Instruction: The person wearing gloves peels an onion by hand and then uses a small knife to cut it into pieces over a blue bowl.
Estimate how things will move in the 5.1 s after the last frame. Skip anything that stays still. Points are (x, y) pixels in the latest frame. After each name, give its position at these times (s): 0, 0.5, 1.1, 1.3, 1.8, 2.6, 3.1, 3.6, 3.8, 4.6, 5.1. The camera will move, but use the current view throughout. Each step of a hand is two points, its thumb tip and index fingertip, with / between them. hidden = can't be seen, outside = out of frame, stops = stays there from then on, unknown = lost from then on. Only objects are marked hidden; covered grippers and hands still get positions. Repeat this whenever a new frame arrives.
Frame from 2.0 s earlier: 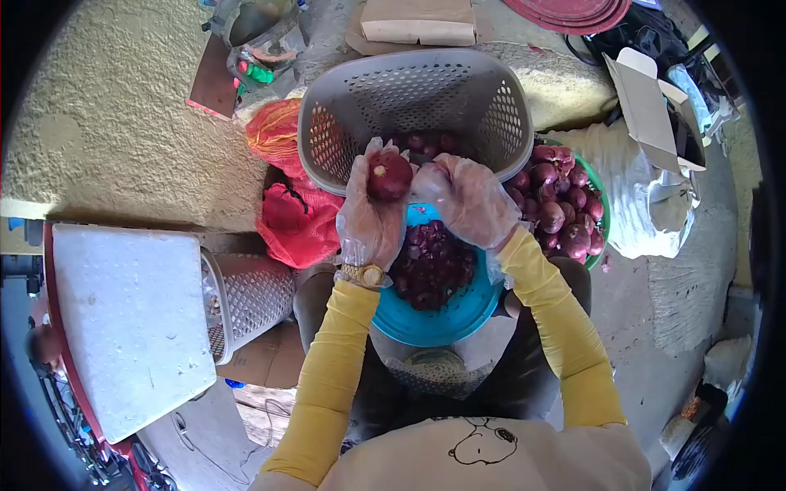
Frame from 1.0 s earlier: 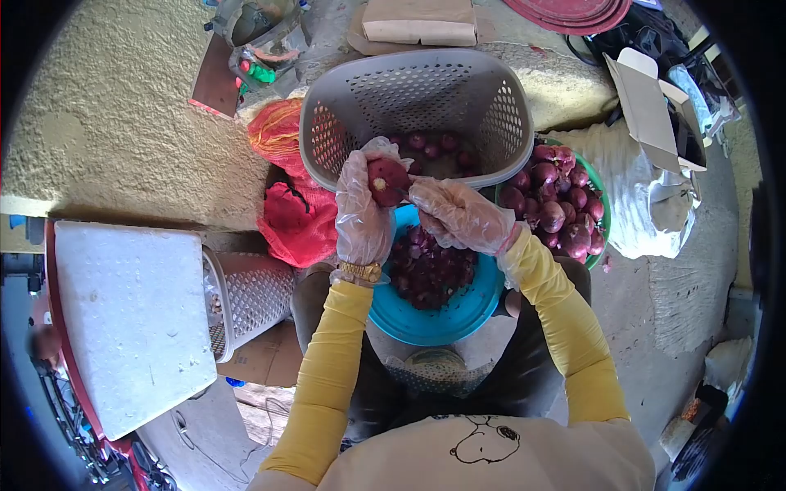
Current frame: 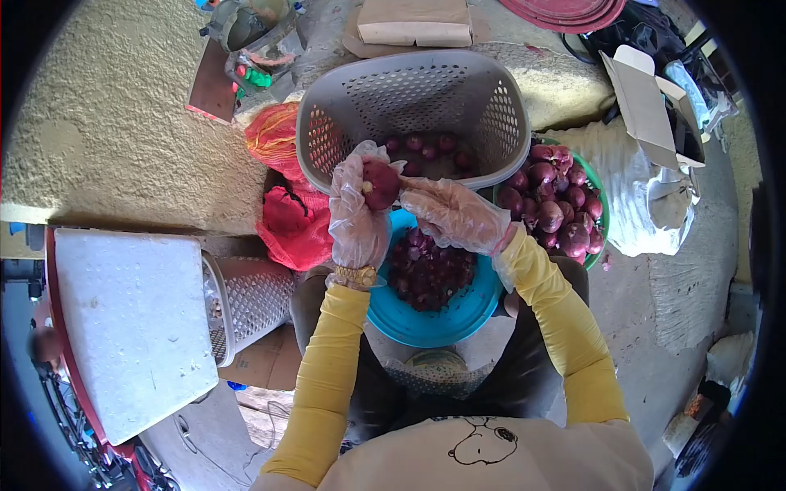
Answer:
large red onion: (379, 185) (378, 186) (382, 190) (385, 185) (385, 195) (396, 193) (401, 200) (402, 208) (403, 211) (381, 191) (375, 184)
small knife: (407, 183) (406, 186) (409, 189) (412, 185) (409, 195) (421, 192) (432, 202) (436, 211) (438, 213) (438, 191) (419, 180)
left hand: (349, 165)/(366, 153) (347, 164)/(367, 152) (352, 171)/(376, 159) (352, 165)/(384, 154) (362, 173)/(383, 166) (377, 164)/(403, 155) (383, 167)/(420, 161) (391, 177)/(418, 171) (386, 180)/(418, 173) (360, 165)/(392, 152) (330, 170)/(366, 156)
right hand: (405, 201)/(389, 194) (402, 204)/(386, 182) (404, 209)/(395, 168) (407, 207)/(396, 169) (406, 217)/(391, 175) (419, 212)/(408, 168) (428, 226)/(405, 174) (441, 237)/(416, 185) (445, 241)/(417, 188) (453, 210)/(430, 212) (397, 219)/(425, 197)

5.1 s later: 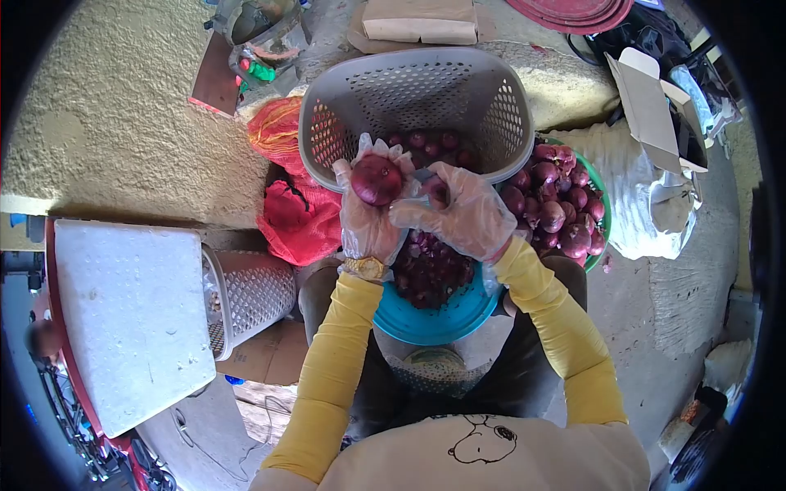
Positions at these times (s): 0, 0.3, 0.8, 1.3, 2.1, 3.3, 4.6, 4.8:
large red onion: (377, 179) (393, 173) (397, 178) (393, 177) (393, 177) (397, 176) (386, 173) (396, 172)
small knife: (421, 176) (426, 163) (433, 166) (422, 171) (419, 168) (421, 174) (417, 193) (418, 193)
small red onion: (436, 190) (438, 179) (446, 178) (434, 184) hidden (434, 182) (431, 198) (430, 199)
left hand: (332, 164)/(369, 151) (353, 150)/(382, 135) (366, 151)/(398, 137) (362, 153)/(387, 146) (372, 153)/(387, 151) (373, 151)/(395, 153) (356, 154)/(378, 148) (366, 154)/(387, 147)
right hand: (399, 214)/(427, 194) (398, 210)/(429, 171) (412, 207)/(436, 168) (399, 210)/(419, 168) (409, 184)/(412, 174) (403, 195)/(417, 175) (397, 221)/(413, 192) (396, 211)/(410, 184)

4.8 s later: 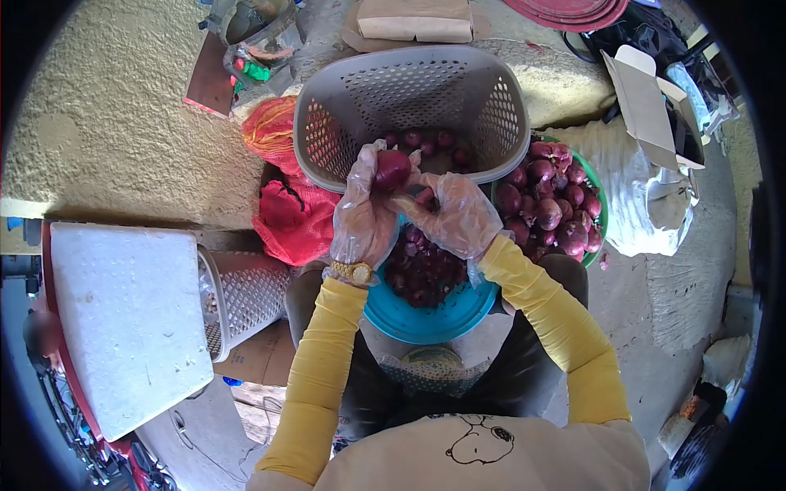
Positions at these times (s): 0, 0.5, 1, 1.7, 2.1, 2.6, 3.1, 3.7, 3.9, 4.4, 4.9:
large red onion: (392, 171) (354, 174) (359, 170) (351, 175) (363, 175) (393, 177) stops
small knife: (414, 191) (416, 230) (424, 229) (422, 225) (412, 193) (416, 169) (415, 174) (417, 188) (416, 174) (420, 174) (420, 187)
small red onion: (426, 198) hidden hidden (430, 236) (432, 215) (434, 182) stops
left hand: (361, 152)/(382, 146) (314, 158)/(347, 150) (332, 158)/(351, 144) (317, 157)/(349, 143) (321, 155)/(359, 144) (356, 151)/(390, 144) (351, 151)/(391, 149) (347, 152)/(385, 145) (348, 151)/(386, 146) (355, 152)/(392, 145) (349, 150)/(386, 145)
right hand: (392, 210)/(406, 183) (411, 256)/(424, 232) (430, 253)/(437, 239) (418, 264)/(436, 238) (423, 200)/(422, 211) (396, 211)/(419, 166) (398, 197)/(420, 181) (398, 206)/(416, 201) (398, 203)/(417, 170) (405, 191)/(419, 179) (400, 204)/(419, 202)

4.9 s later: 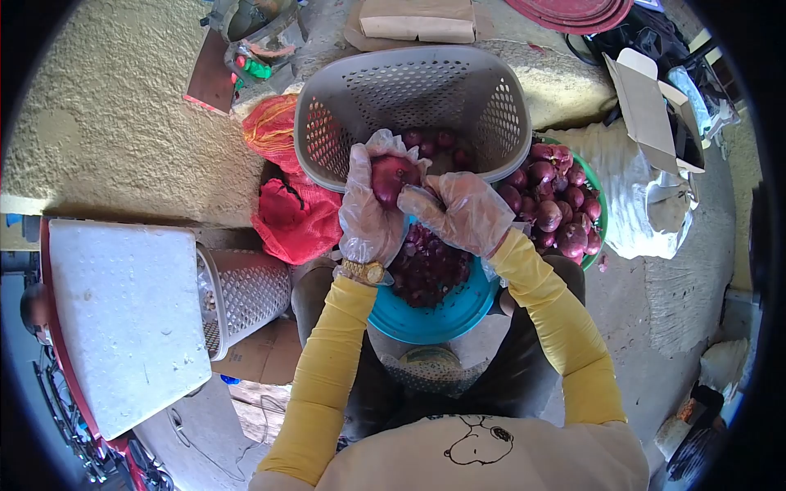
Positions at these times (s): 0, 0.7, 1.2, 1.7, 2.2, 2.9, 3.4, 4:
large red onion: (394, 179) (396, 179) (397, 181) (391, 182) (400, 186) (396, 184) (372, 188) (394, 180)
small knife: (421, 188) (423, 176) (423, 179) (419, 203) (422, 180) (416, 209) (420, 232) (423, 175)
left hand: (351, 150)/(388, 145) (355, 153)/(392, 141) (360, 154)/(397, 145) (350, 154)/(385, 150) (368, 155)/(399, 154) (363, 153)/(399, 154) (333, 163)/(377, 160) (361, 156)/(388, 144)
right hand: (402, 205)/(421, 203) (405, 194)/(423, 183) (405, 192)/(422, 202) (402, 222)/(416, 208) (405, 225)/(433, 179) (405, 235)/(429, 213) (415, 266)/(443, 240) (402, 220)/(433, 190)

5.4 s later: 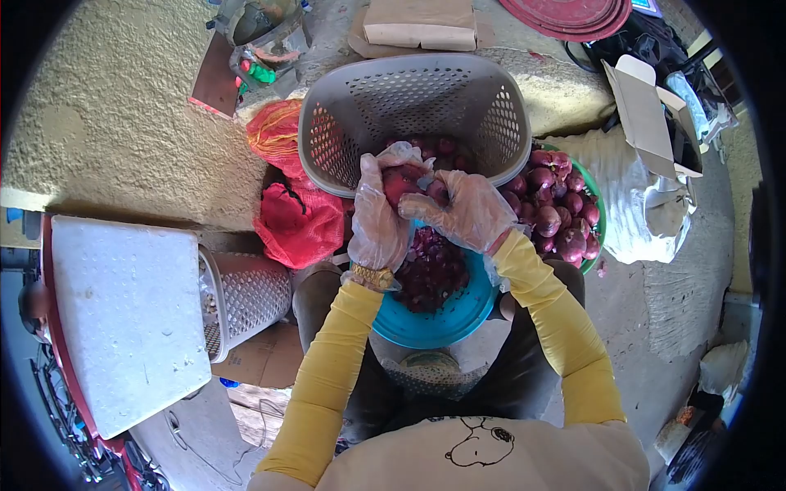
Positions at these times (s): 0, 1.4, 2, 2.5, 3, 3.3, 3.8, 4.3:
large red onion: (402, 185) (402, 187) (403, 188) (402, 189) (406, 191) (402, 191) (403, 194) (386, 194)
small knife: (425, 182) (425, 183) (427, 189) (429, 181) (424, 196) (430, 180) (428, 185) (415, 232)
left hand: (359, 161)/(402, 152) (360, 162)/(404, 155) (360, 163)/(407, 158) (359, 157)/(408, 156) (367, 156)/(416, 158) (362, 156)/(411, 159) (364, 157)/(414, 159) (342, 163)/(387, 157)
right hand: (403, 212)/(426, 187) (406, 204)/(424, 183) (407, 207)/(428, 202) (405, 230)/(435, 181) (406, 224)/(432, 196) (408, 225)/(437, 186) (413, 205)/(432, 189) (410, 257)/(423, 224)

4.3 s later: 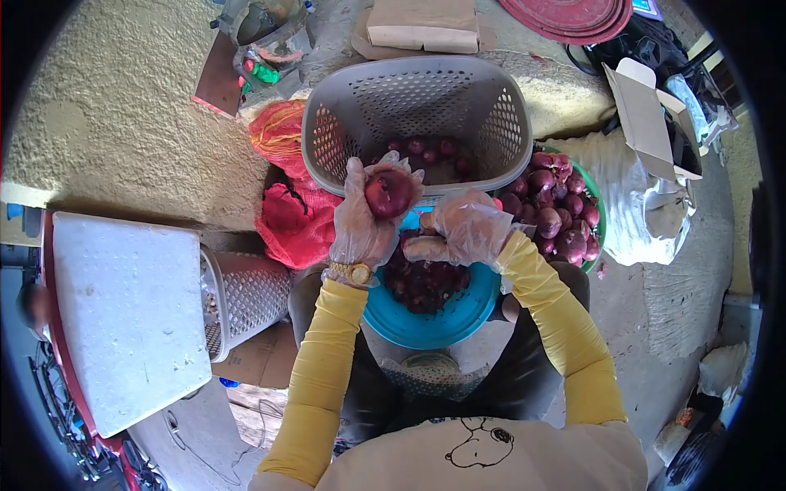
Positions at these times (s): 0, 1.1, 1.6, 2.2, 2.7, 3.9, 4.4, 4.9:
large red onion: (389, 194) (409, 202) stops
small knife: (418, 232) (432, 186) (431, 195) (432, 190) (433, 191) (434, 189) (436, 188) (435, 197)
left hand: (347, 163)/(391, 158) (369, 159)/(424, 173) (376, 161)/(422, 173) stops
right hand: (413, 256)/(426, 224) (419, 236)/(439, 188) (415, 234)/(429, 194) (418, 230)/(442, 190) (418, 235)/(437, 188) (419, 236)/(445, 192) (419, 234)/(442, 190) (418, 230)/(432, 195)

